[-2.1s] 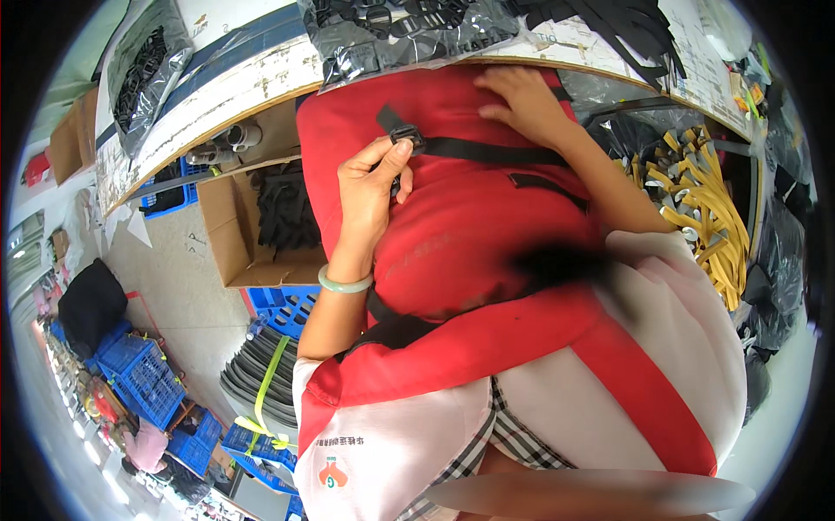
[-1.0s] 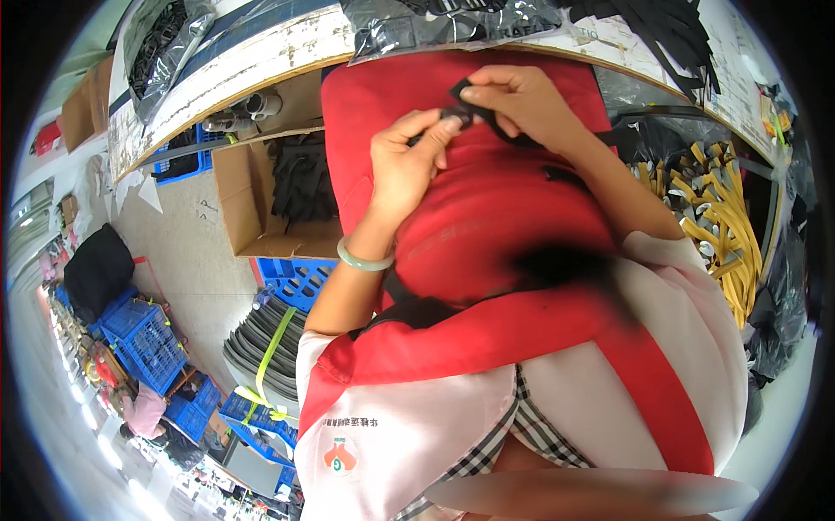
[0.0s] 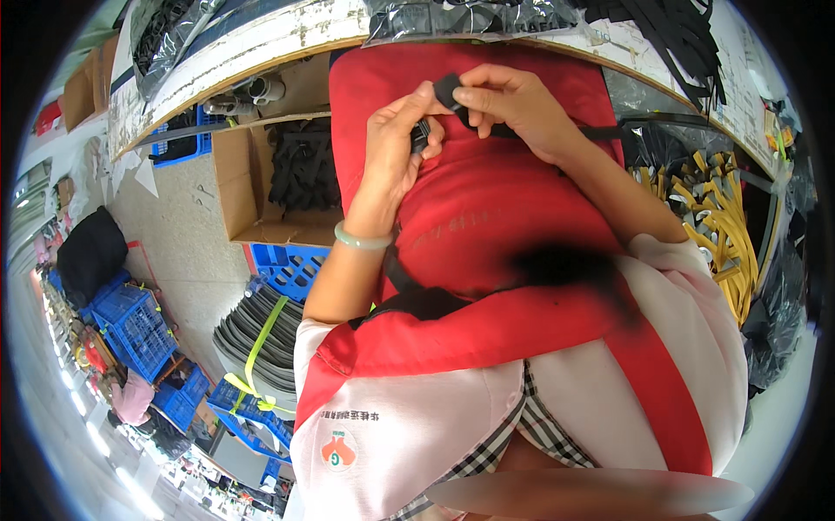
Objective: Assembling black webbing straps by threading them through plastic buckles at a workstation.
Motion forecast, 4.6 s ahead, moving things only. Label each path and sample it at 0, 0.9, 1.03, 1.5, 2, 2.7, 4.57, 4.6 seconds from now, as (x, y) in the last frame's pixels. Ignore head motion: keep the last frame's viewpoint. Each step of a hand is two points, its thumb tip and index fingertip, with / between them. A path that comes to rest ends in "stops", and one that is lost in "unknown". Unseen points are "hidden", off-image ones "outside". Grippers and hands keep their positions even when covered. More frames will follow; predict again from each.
black webbing strap: (506, 130) (436, 109) (364, 171) hidden hidden hidden hidden hidden
black plastic buckle: (441, 94) (422, 129) (318, 196) hidden hidden hidden hidden hidden
black plastic buckle: (419, 135) (314, 164) (303, 168) (270, 181) (399, 98) (433, 91) (429, 74) (429, 75)
left hand: (437, 99)/(444, 92) (402, 131)/(410, 127) (295, 194)/(304, 189) (267, 175)/(263, 160) (401, 107)/(405, 111) (433, 99)/(439, 102) (432, 91)/(420, 74) (433, 92)/(422, 75)
right hand: (465, 92)/(459, 92) (451, 90)/(452, 101) (467, 75)/(469, 83) outside outside outside (451, 70)/(447, 89) (452, 68)/(446, 88)

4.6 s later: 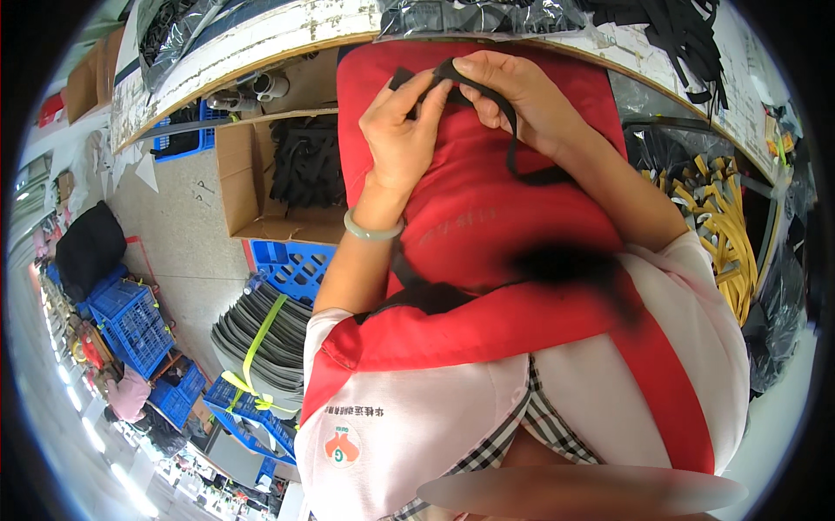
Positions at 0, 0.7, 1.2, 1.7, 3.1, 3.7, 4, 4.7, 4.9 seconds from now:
black webbing strap: (511, 137) (491, 112) (461, 101) (463, 119) (403, 110) (434, 122) (444, 115) (428, 93) (436, 115)
black plastic buckle: (441, 72) (455, 88) (447, 78) (452, 108) (404, 132) (398, 95) (404, 92) (413, 85) (416, 89)
left hand: (444, 89)/(433, 72) (437, 82)/(448, 79) (448, 90)/(444, 77) (451, 118)/(452, 105) (387, 107)/(381, 71) (397, 106)/(409, 104) (408, 107)/(411, 99) (406, 98)/(410, 87) (407, 100)/(405, 87)
right hand: (465, 66)/(458, 85) (476, 78)/(468, 71) (467, 86)/(471, 78) (465, 84)/(469, 102) (416, 123)/(413, 123) (435, 98)/(432, 112) (440, 86)/(433, 103) (441, 102)/(444, 96) (442, 111)/(463, 119)

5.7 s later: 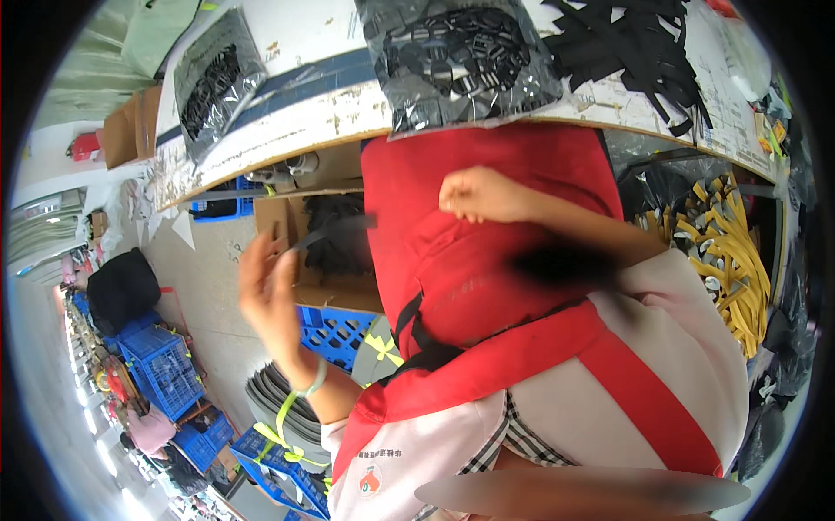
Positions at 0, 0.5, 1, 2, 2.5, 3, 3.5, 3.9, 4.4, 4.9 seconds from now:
handful of black plastic buckles: hidden hidden (431, 16) (443, 77) (452, 128) (469, 184) (467, 183) (456, 167) (442, 165) (447, 169)
black plastic buckle: hidden hidden hidden (470, 99) (487, 121) (486, 153) (481, 144) (466, 130) stops
black webbing strap: hidden hidden hidden hidden hidden hidden hidden (514, 161) (511, 174) (504, 182)
left hand: (294, 253)/(274, 229) (454, 22)/(438, 3) (457, 16)/(441, 9) (434, 39)/(450, 43) (442, 95)/(452, 104) (479, 151)/(487, 166) (473, 150)/(480, 157) (464, 142)/(469, 136) (463, 147)/(461, 136) (466, 155)/(465, 143)
right hand: (445, 204)/(448, 208) (461, 196)/(464, 197) (461, 187)/(463, 188) (474, 120)/(471, 122) (491, 132)/(481, 139) (509, 144)/(489, 128) (537, 2)/(540, 6) (487, 132)/(492, 154) (484, 122)/(479, 140) (480, 132)/(474, 142)

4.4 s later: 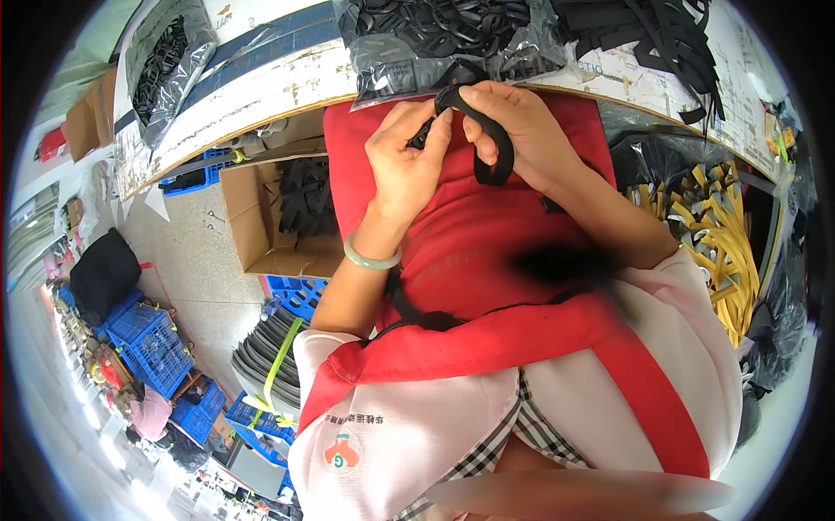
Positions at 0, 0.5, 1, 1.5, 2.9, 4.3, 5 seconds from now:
handful of black plastic buckles: (419, 138) (425, 143) hidden hidden hidden hidden (368, 213)
black plastic buckle: (446, 99) (449, 105) (446, 113) (445, 116) (436, 145) hidden hidden
black webbing strap: (501, 154) (492, 160) (492, 166) (490, 155) (447, 165) hidden hidden
left hand: (445, 118)/(443, 104) (448, 126)/(448, 112) (446, 131)/(444, 117) (446, 137)/(445, 127) (432, 153)/(433, 139) (441, 187)/(446, 175) (360, 175)/(376, 174)
right hand: (472, 91)/(465, 113) (467, 102)/(459, 112) (460, 111)/(453, 121) (461, 113)/(452, 117) (450, 135)/(452, 148) (452, 168)/(453, 181) (688, 123)/(683, 104)

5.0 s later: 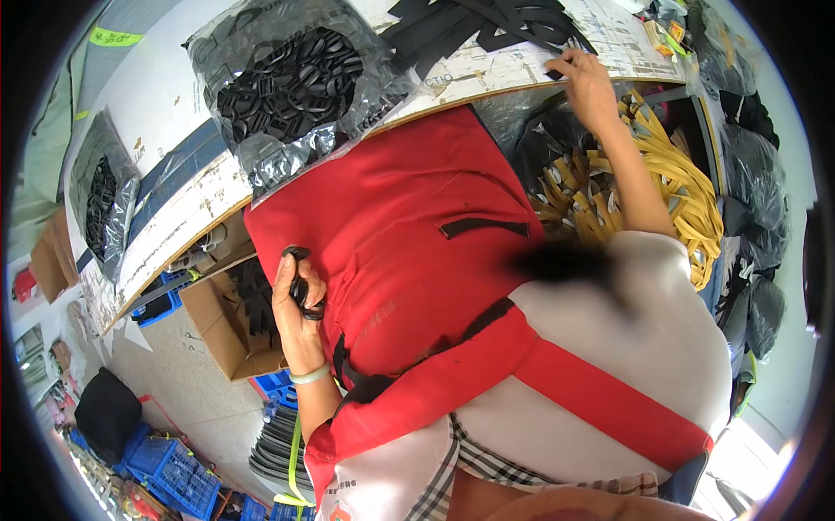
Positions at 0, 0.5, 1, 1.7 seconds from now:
handful of black plastic buckles: (300, 289) (343, 255) (350, 245) (349, 239)
black webbing strap: (561, 55) (424, 225) (370, 253) (373, 257)
black plastic buckle: (296, 253) (346, 205) (338, 198) (337, 196)
left hand: (282, 259)/(296, 254) (340, 212)/(347, 200) (339, 206)/(346, 199) (344, 205)/(346, 196)
right hand: (561, 79)/(548, 64) (407, 183)/(392, 178) (350, 201)/(351, 194) (349, 193)/(349, 188)

